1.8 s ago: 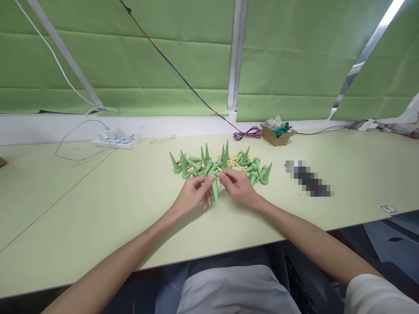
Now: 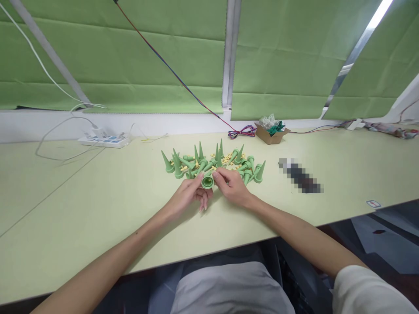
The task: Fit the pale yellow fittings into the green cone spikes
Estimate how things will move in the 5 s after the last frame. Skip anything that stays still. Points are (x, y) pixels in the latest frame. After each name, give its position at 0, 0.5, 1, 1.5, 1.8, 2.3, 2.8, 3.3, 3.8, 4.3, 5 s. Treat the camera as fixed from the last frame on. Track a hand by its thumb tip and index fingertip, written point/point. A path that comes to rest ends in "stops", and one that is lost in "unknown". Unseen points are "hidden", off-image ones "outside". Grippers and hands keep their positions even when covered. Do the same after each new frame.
left hand: (205, 174)/(212, 197) (212, 183)/(207, 195) (215, 189)/(207, 194) (210, 182)/(208, 175) (207, 174)/(207, 191) (211, 179)/(207, 191) (215, 189)/(207, 188) (214, 194)/(202, 197) (206, 203)/(191, 206) (205, 197)/(203, 199) (208, 176)/(209, 202)

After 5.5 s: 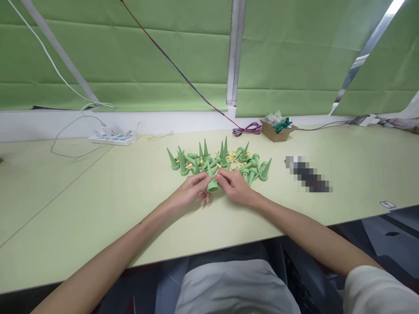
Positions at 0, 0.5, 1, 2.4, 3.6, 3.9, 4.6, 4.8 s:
green cone spike: (212, 181) (213, 177) (215, 172) (213, 179) (209, 178) (210, 181) (212, 176) (212, 173)
left hand: (215, 179)/(211, 188) (214, 182)/(210, 187) (212, 174)/(208, 189) (217, 180)/(207, 186) (213, 178)/(217, 192) (213, 174)/(213, 189) (213, 179)/(206, 188) (212, 176)/(209, 179)
right hand: (215, 176)/(225, 185) (217, 172)/(228, 183) (220, 166)/(227, 178) (217, 172)/(225, 183) (216, 173)/(223, 184) (215, 174)/(221, 185) (216, 171)/(227, 185) (218, 167)/(226, 182)

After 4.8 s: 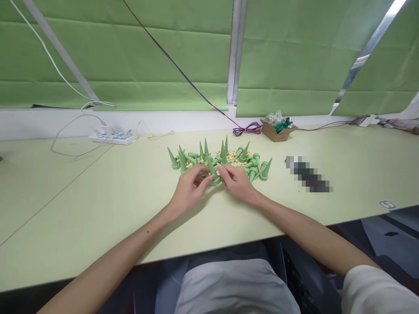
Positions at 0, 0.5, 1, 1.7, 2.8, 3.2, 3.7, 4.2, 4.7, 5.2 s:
left hand: (213, 175)/(209, 178) (212, 170)/(212, 192) (213, 172)/(214, 187) (218, 184)/(211, 177) (212, 169)/(216, 183) (219, 182)/(213, 188) (215, 178)/(212, 179) (215, 172)/(214, 190) (215, 179)/(212, 179) (214, 174)/(209, 185)
right hand: (219, 167)/(227, 181) (217, 172)/(223, 183) (217, 173)/(220, 182) (218, 169)/(224, 186) (217, 170)/(222, 183) (217, 170)/(227, 184) (219, 166)/(229, 181) (218, 168)/(227, 181) (219, 167)/(227, 181) (214, 174)/(224, 186)

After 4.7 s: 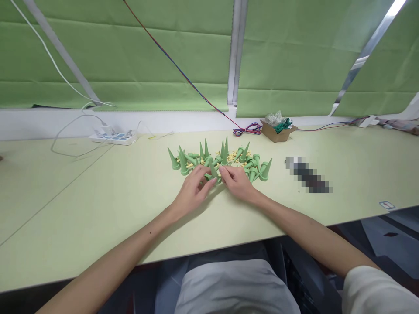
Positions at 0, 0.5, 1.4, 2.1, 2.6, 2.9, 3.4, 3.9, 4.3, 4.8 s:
green cone spike: (214, 173) (211, 178) (211, 179) (210, 183) (211, 183) (211, 183) (211, 182) (211, 182) (214, 181) (213, 179)
pale yellow fitting: (219, 173) hidden hidden (215, 184) (214, 187) (214, 187) (214, 183) (215, 185) (218, 185) (219, 183)
left hand: (215, 179)/(212, 179) (214, 175)/(209, 186) (215, 175)/(211, 187) (215, 174)/(211, 190) (216, 176)/(214, 192) (216, 176)/(214, 193) (215, 172)/(215, 184) (215, 174)/(212, 182) (217, 181)/(214, 186) (215, 183)/(208, 188)
right hand: (219, 167)/(227, 182) (214, 174)/(224, 186) (214, 180)/(227, 188) (211, 186)/(225, 190) (210, 189)/(222, 194) (210, 190)/(222, 194) (209, 185)/(222, 191) (220, 167)/(231, 179) (218, 169)/(225, 178) (227, 160)/(228, 169)

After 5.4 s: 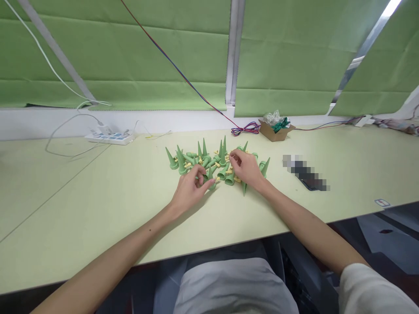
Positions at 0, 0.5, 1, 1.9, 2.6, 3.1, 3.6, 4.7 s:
left hand: (213, 180)/(206, 178) (217, 185)/(209, 196) stops
right hand: (231, 158)/(228, 159) (238, 163)/(229, 160) (242, 164)/(231, 158) (241, 164)/(233, 155) (243, 165)/(233, 160) (242, 163)/(233, 160) (244, 162)/(237, 159) (241, 166)/(237, 160)

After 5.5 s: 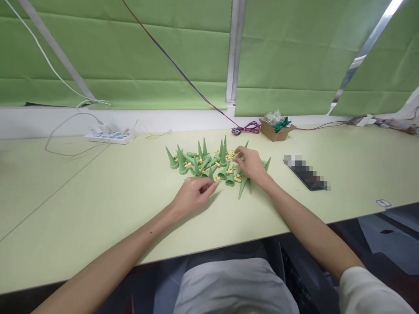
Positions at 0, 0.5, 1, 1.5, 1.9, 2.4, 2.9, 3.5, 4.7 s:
green cone spike: (211, 178) (211, 178) (211, 178) (211, 178) (211, 178) (211, 178) (206, 178) (202, 176) (202, 175)
pale yellow fitting: (217, 181) (217, 181) (217, 181) (217, 181) (217, 181) (216, 180) (213, 177) (208, 174) (210, 175)
pale yellow fitting: (234, 157) (212, 168) (210, 169) (210, 169) (210, 169) (212, 167) (212, 168) (212, 168) (209, 170)
left hand: (217, 183)/(207, 195) (205, 172)/(207, 173) (207, 175)/(210, 177) (206, 173)/(209, 175) (206, 172)/(208, 175) (216, 182)/(209, 186) (210, 173)/(208, 179) (205, 167)/(202, 172) (211, 172)/(208, 176)
right hand: (235, 158)/(233, 155) (216, 167)/(216, 166) (213, 169)/(213, 170) (213, 170)/(208, 170) (213, 169)/(210, 171) (214, 167)/(212, 170) (216, 167)/(214, 170) (216, 168)/(214, 172) (212, 175)/(209, 175)

